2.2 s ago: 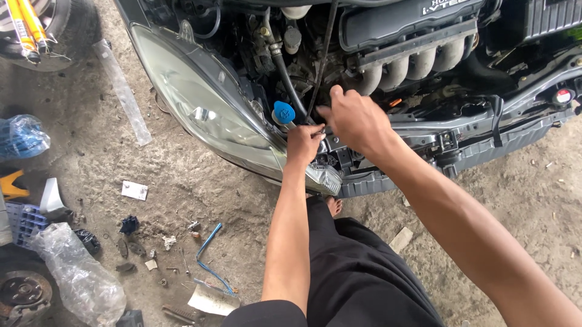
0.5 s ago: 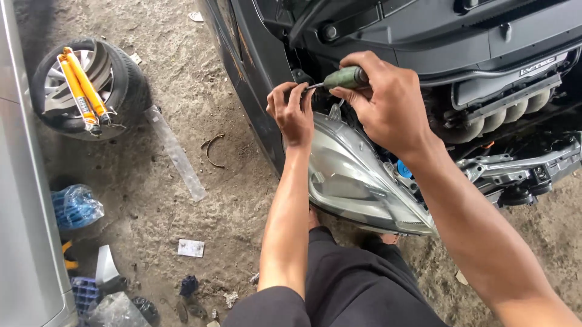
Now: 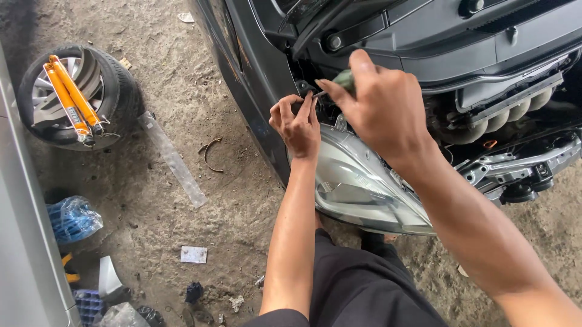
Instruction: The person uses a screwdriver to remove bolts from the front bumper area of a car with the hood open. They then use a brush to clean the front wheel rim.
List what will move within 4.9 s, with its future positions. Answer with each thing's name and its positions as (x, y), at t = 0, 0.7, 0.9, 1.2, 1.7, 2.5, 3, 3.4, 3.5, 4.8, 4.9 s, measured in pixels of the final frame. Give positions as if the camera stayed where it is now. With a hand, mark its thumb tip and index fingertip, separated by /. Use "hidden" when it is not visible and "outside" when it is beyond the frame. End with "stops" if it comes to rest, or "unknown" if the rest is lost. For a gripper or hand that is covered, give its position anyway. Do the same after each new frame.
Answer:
green-handled screwdriver: (342, 83) (324, 85) (325, 78) (346, 73) (336, 70) (309, 77) (323, 69) (372, 107) (400, 132) outside outside
left hand: (312, 97)/(311, 92) (310, 99)/(311, 94) (311, 98)/(311, 93) (314, 97)/(289, 84) (310, 97)/(305, 85) (308, 97)/(302, 86) (309, 96)/(306, 85) (309, 98)/(314, 87) (314, 97)/(313, 87) (428, 128)/(428, 121) (426, 128)/(424, 123)
right hand: (320, 87)/(354, 79) (315, 61)/(358, 60) (314, 90)/(333, 62) (333, 73)/(352, 65) (322, 73)/(341, 56) (299, 52)/(326, 20) (320, 80)/(332, 23) (368, 110)/(380, 106) (402, 136)/(406, 126) outside outside

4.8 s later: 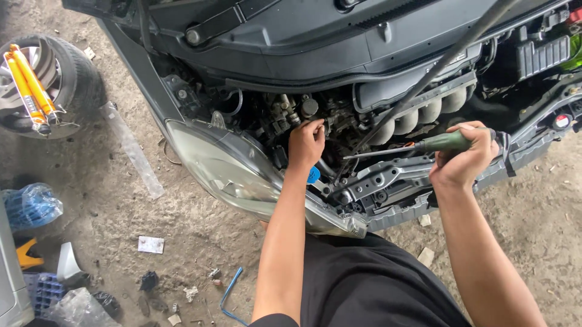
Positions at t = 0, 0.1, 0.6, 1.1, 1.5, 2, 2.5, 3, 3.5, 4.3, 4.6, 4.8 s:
green-handled screwdriver: (436, 144) (443, 144) (404, 120) (361, 113) (362, 111) (355, 101) (340, 106) (345, 109) (349, 111) (355, 106) (347, 103) (343, 106)
left hand: (322, 127)/(324, 120) (324, 127)/(324, 122) (324, 123)/(321, 110) (335, 122)/(327, 114) (337, 118)/(335, 114) (335, 113)/(337, 115) (335, 112)/(335, 117) (336, 116)/(337, 120) (335, 116)/(337, 122) (335, 116)/(330, 114) stops
right hand: (468, 131)/(462, 138) (474, 132)/(459, 138) (390, 123)/(391, 116) (350, 114)/(360, 107) (348, 110)/(363, 106) (337, 96)/(367, 109) (340, 91)/(359, 88) (341, 116)/(358, 106) (344, 117)/(364, 108) (350, 109)/(369, 102) (341, 98)/(363, 98) (339, 93)/(365, 107)

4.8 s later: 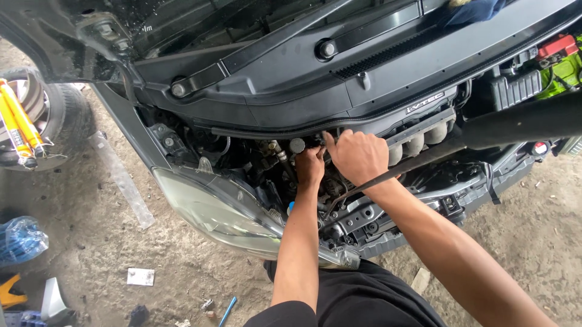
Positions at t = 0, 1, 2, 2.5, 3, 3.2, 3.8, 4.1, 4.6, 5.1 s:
green-handled screwdriver: (331, 143) (432, 82) (392, 49) (375, 36) stops
left hand: (324, 150)/(321, 147) (342, 116)/(344, 104) (316, 230)/(331, 238) (447, 182)/(451, 163) (463, 89)/(454, 70) (456, 86)/(458, 66) (454, 88)/(453, 71) (464, 82)/(458, 66) (489, 79)/(471, 71) (468, 83)/(464, 66)
right hand: (326, 135)/(352, 146) (450, 96)/(432, 73) (474, 180)/(472, 166) (472, 230)/(474, 216) (478, 97)/(476, 89) (463, 83)/(467, 72) (462, 77)/(474, 76) (470, 69)/(472, 72) (447, 82)/(453, 79) (469, 75)/(468, 70)

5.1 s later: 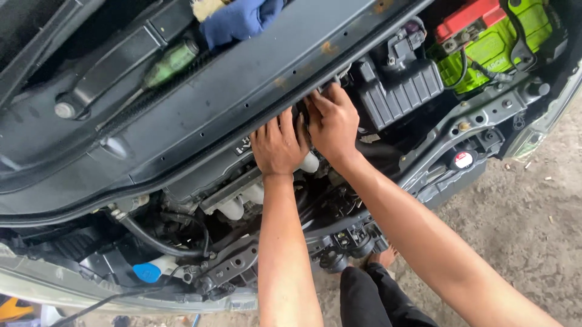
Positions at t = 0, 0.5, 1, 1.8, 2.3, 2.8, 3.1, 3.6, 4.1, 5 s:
right hand: (309, 99)/(307, 92) (323, 102)/(326, 92) (326, 98)/(324, 110) (329, 82)/(336, 83) (327, 82)/(335, 80) (367, 55)/(363, 51) (373, 67)/(352, 52) (378, 44)/(384, 24) (405, 32)/(398, 25) (415, 19)/(414, 17)

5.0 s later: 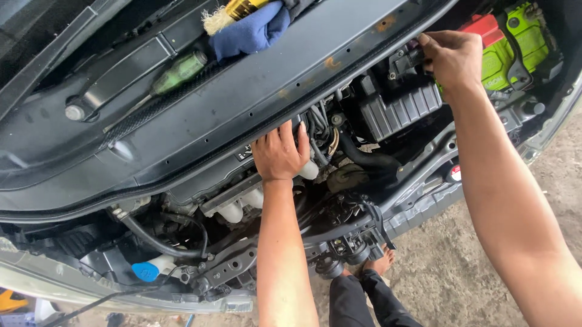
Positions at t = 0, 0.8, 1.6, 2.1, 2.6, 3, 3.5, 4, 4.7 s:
right hand: (417, 36)/(416, 34) (416, 44)/(414, 54) (422, 39)/(425, 67) (419, 39)/(419, 62) (422, 38)/(413, 68) (420, 39)/(415, 61) (415, 50)/(433, 40) (335, 101)/(351, 96) (351, 119)/(351, 110)

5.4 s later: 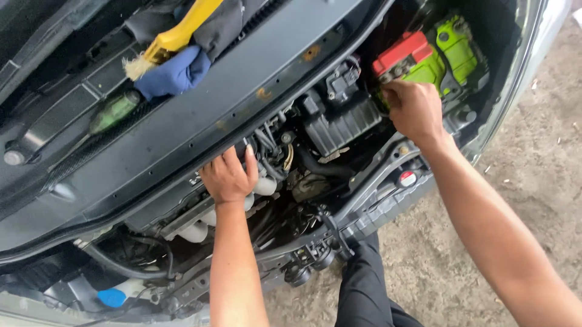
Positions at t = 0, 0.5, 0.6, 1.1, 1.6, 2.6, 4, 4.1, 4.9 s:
left hand: (251, 145)/(230, 135) (253, 145)/(231, 137) (255, 142)/(232, 133) (258, 150)/(239, 147) (261, 149)/(241, 143) (258, 146)/(239, 143) (257, 196)/(253, 176) (268, 218)/(266, 204) (283, 231)/(276, 232)
right hand: (387, 94)/(382, 89) (365, 82)/(368, 81) (368, 84)/(369, 84) (376, 85)/(371, 86) (479, 72)/(481, 64) (483, 73)/(483, 72) (329, 194)/(336, 187) (327, 195)/(334, 187) (313, 191)/(333, 199)

